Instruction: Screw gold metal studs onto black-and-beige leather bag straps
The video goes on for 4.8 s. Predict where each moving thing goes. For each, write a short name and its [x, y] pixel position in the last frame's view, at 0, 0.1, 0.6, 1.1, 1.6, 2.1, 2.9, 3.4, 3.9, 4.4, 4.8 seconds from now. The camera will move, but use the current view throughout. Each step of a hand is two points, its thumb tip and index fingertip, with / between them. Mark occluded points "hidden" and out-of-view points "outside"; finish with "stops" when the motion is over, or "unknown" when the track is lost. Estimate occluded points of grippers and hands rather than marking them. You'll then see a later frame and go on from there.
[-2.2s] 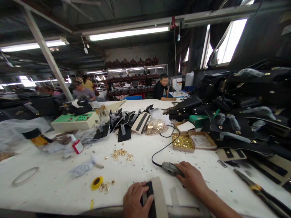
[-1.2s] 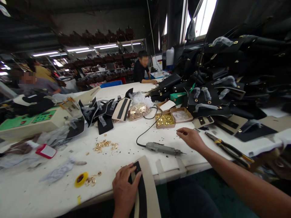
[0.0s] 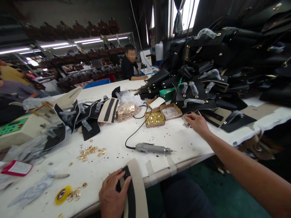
black-and-beige striped leather panel: [133, 194] [133, 193] [133, 193] [132, 185] [132, 187] [134, 202] [132, 185] [131, 194] [132, 192] [131, 187] [131, 187]
left hand: [129, 178]/[125, 174] [129, 178]/[124, 174] [129, 178]/[124, 174] [128, 179]/[124, 175] [127, 179]/[123, 176] [127, 179]/[125, 175] [126, 181]/[123, 176] [126, 186]/[125, 180] stops
right hand: [185, 118]/[184, 119] [183, 121]/[182, 122] [178, 127]/[178, 128] [172, 119]/[174, 123] [141, 98]/[142, 101] [165, 127]/[167, 131] [170, 135]/[170, 138] stops

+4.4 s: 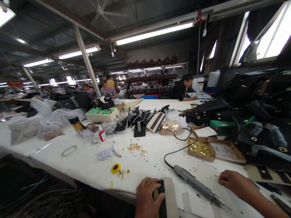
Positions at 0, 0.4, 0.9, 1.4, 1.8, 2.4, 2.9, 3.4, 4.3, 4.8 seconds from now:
black-and-beige striped leather panel: [165, 201] [165, 201] [165, 199] [165, 199] [164, 202] outside outside [166, 212] [167, 207] [166, 208]
right hand: [220, 180]/[222, 184] [220, 177]/[223, 183] [222, 178]/[224, 184] [221, 178]/[220, 182] [217, 174]/[215, 175] [171, 181]/[170, 184] [164, 187]/[164, 192] [164, 188]/[162, 189] [165, 189]/[164, 190] [164, 189]/[164, 192]

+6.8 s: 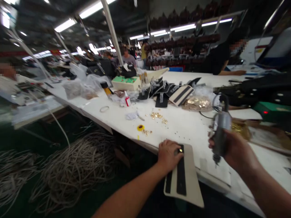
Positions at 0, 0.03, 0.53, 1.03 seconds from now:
grey electric screwdriver: [221, 136] [214, 138] [199, 133] [195, 132]
black-and-beige striped leather panel: [182, 176] [182, 175] [183, 181] [184, 183]
right hand: [225, 134]/[215, 137] [218, 134]/[212, 137] [185, 133]/[189, 137] [182, 133]/[186, 138]

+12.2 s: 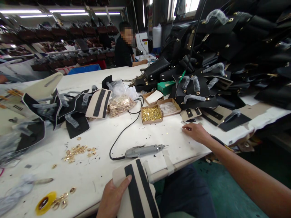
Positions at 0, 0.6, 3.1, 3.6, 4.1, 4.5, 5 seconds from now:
black-and-beige striped leather panel: [136, 192] [136, 193] hidden hidden [130, 194] [136, 195] [137, 197]

